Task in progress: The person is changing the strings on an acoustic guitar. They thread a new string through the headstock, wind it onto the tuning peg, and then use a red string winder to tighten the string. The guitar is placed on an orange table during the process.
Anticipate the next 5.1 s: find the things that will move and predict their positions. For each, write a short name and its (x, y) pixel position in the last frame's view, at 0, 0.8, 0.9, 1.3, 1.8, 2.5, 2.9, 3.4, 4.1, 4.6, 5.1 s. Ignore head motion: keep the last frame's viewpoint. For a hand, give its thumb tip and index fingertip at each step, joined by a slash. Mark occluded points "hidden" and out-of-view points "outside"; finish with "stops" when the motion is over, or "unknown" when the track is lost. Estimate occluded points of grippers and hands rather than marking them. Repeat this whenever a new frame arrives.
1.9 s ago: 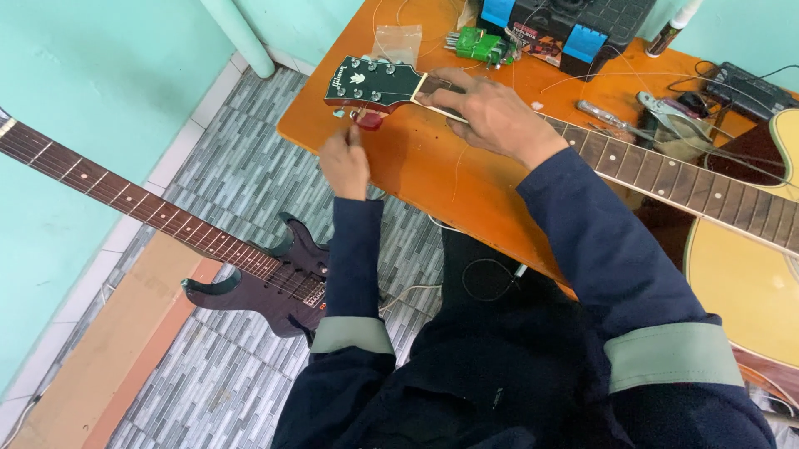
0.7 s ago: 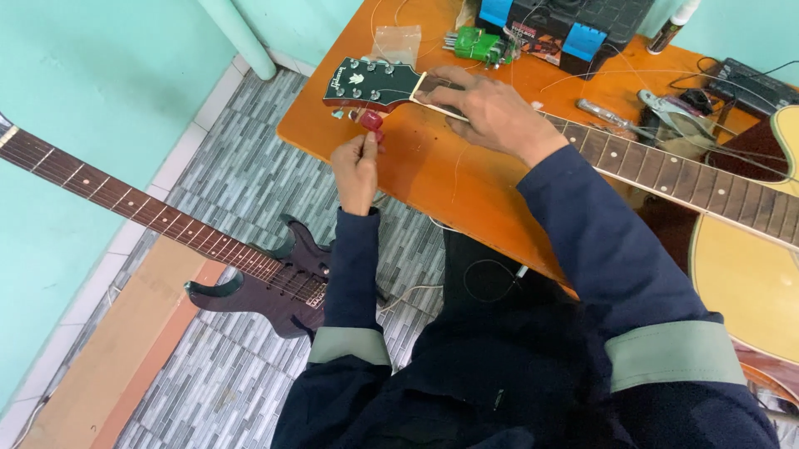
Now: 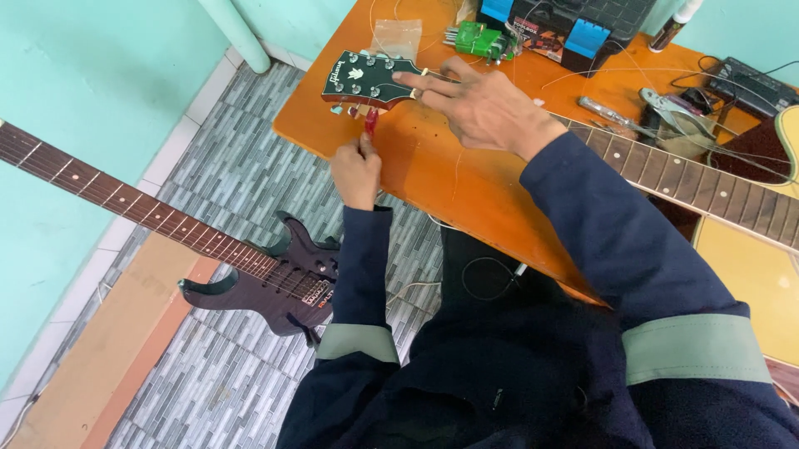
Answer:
red string winder: (371, 121) (363, 139) (365, 132) (366, 116) (373, 119) (366, 118) (375, 117) (367, 115) (366, 112) (370, 118) (374, 116)
left hand: (363, 136)/(366, 162) (346, 135)/(354, 130) (349, 130)/(360, 127) (361, 122)/(351, 109) (375, 139)/(374, 158) (344, 119)/(346, 146) (381, 132)/(391, 138) (345, 118)/(354, 142) (343, 107)/(353, 132) (361, 133)/(362, 153) (379, 136)/(379, 147)
right hand: (455, 102)/(427, 94) (454, 103)/(428, 92) (454, 103)/(425, 91) (453, 105)/(425, 92) (452, 109)/(413, 84) (455, 108)/(414, 86) (451, 109)/(413, 82) (454, 107)/(412, 79) (450, 109)/(412, 78) (454, 105)/(419, 89) (459, 98)/(413, 83)

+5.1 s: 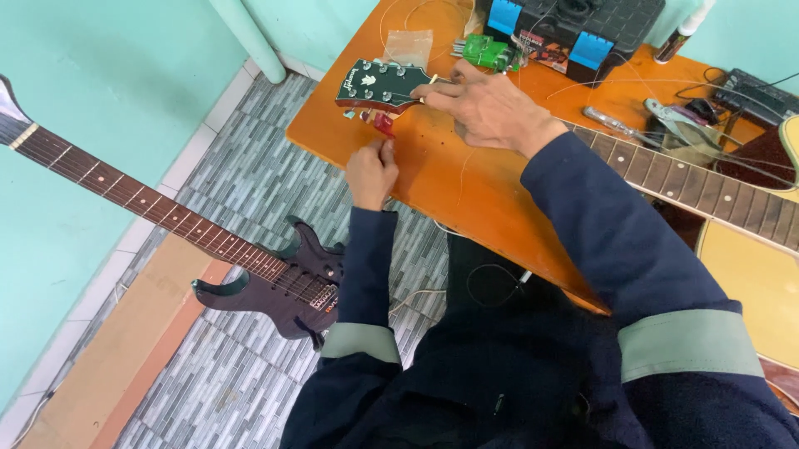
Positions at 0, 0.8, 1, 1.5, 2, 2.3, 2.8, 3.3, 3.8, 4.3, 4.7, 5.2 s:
left hand: (388, 144)/(388, 154) (359, 130)/(358, 132) (359, 132)/(357, 133) (350, 143)/(389, 94) (356, 136)/(386, 97) (350, 132)/(372, 97) (348, 130)/(389, 100) (347, 132)/(389, 97) (392, 115)/(387, 103) (383, 85)/(370, 96) (375, 107)/(370, 86) (362, 127)/(354, 123)
right hand: (465, 107)/(421, 93) (462, 107)/(433, 100) (460, 108)/(435, 103) (459, 108)/(436, 100) (457, 108)/(433, 100) stops

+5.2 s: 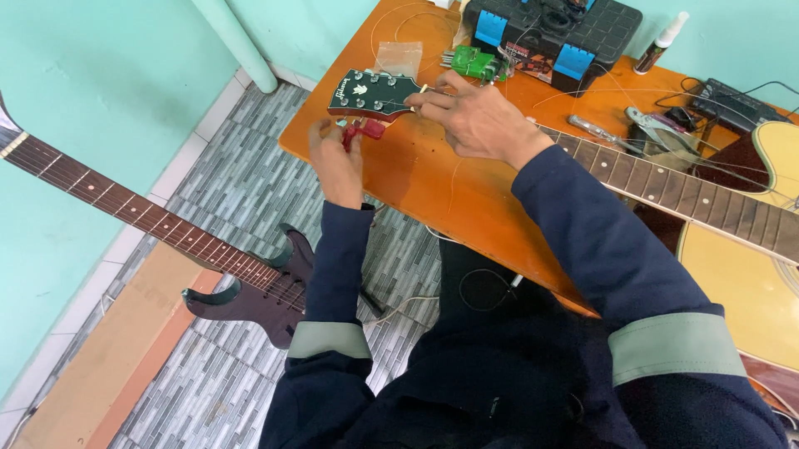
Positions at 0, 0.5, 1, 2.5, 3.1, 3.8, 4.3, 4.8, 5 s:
left hand: (355, 135)/(347, 131) (353, 135)/(354, 150) (362, 146)/(358, 163) (390, 148)/(395, 158) (349, 129)/(349, 154) (368, 129)/(378, 143) (387, 152)/(389, 164) (352, 136)/(350, 158) (382, 153)/(378, 171)
right hand: (450, 119)/(421, 106) (450, 120)/(421, 107) (452, 118)/(424, 108) (454, 125)/(401, 104) (456, 123)/(396, 101) (460, 120)/(398, 102) (462, 120)/(398, 102) (459, 118)/(400, 90) (465, 119)/(407, 78)

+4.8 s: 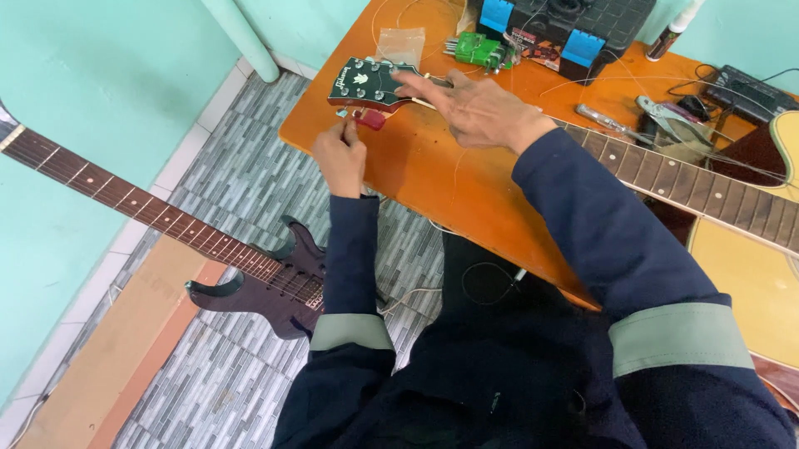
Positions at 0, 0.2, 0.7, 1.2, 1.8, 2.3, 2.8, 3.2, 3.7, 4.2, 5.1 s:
left hand: (351, 128)/(349, 151) (381, 145)/(378, 164) (348, 119)/(346, 146) (376, 124)/(383, 128) (391, 141)/(394, 151) (358, 134)/(357, 155) (363, 115)/(376, 128) (385, 143)/(380, 162) (353, 129)/(355, 153) (389, 137)/(385, 160) (363, 116)/(364, 146)
right hand: (460, 109)/(398, 81) (466, 110)/(404, 68) (470, 111)/(409, 63) (467, 110)/(407, 64) (465, 108)/(407, 65) (471, 113)/(407, 64) (464, 108)/(404, 72) stops

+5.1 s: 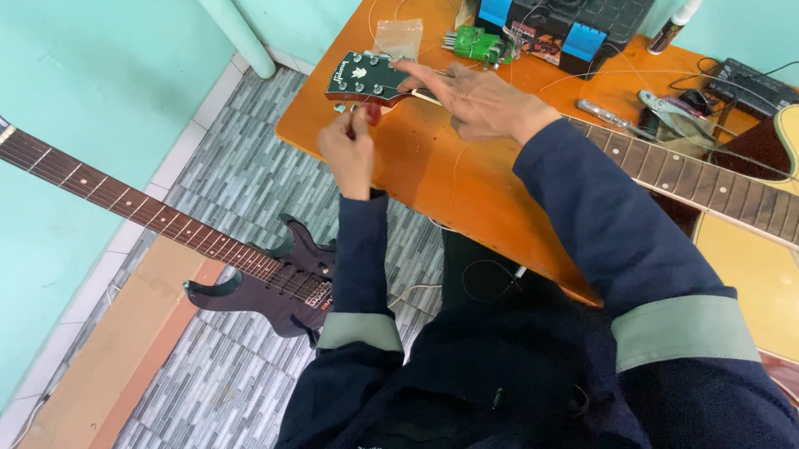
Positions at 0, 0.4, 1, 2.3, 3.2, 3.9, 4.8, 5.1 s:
left hand: (359, 109)/(360, 141) (366, 133)/(365, 152) (348, 118)/(348, 143) (347, 106)/(347, 137) (348, 115)/(349, 142) (348, 113)/(348, 141) (371, 133)/(365, 153) (375, 109)/(373, 138)

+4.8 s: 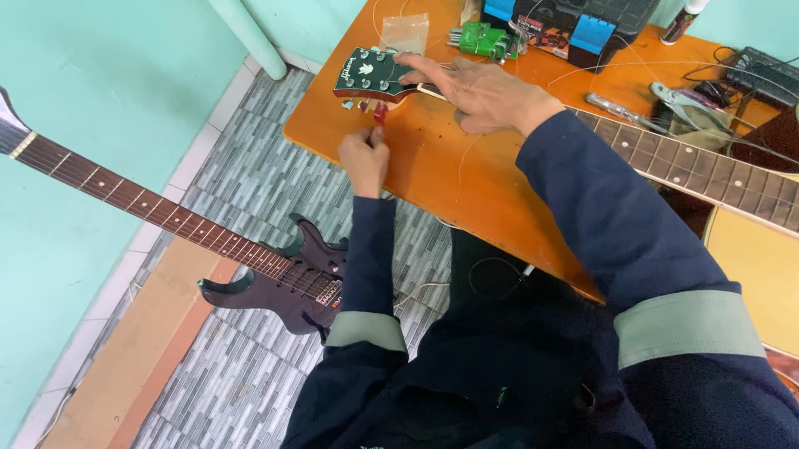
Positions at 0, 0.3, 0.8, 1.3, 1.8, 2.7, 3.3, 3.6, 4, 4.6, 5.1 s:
left hand: (376, 132)/(370, 152) (378, 108)/(377, 137) (393, 129)/(390, 151) (362, 122)/(355, 145) (373, 102)/(369, 132) (352, 106)/(346, 135) (364, 105)/(362, 133) (368, 124)/(366, 146) (363, 101)/(368, 127) (381, 111)/(392, 120) (374, 106)/(383, 114)
right hand: (470, 98)/(398, 62) (470, 97)/(396, 62) (468, 97)/(396, 62) (470, 95)/(397, 63) (465, 95)/(395, 68) (469, 98)/(395, 71) (471, 95)/(397, 68) (470, 95)/(398, 70) (469, 96)/(397, 72) (465, 98)/(398, 70) (468, 105)/(464, 81)

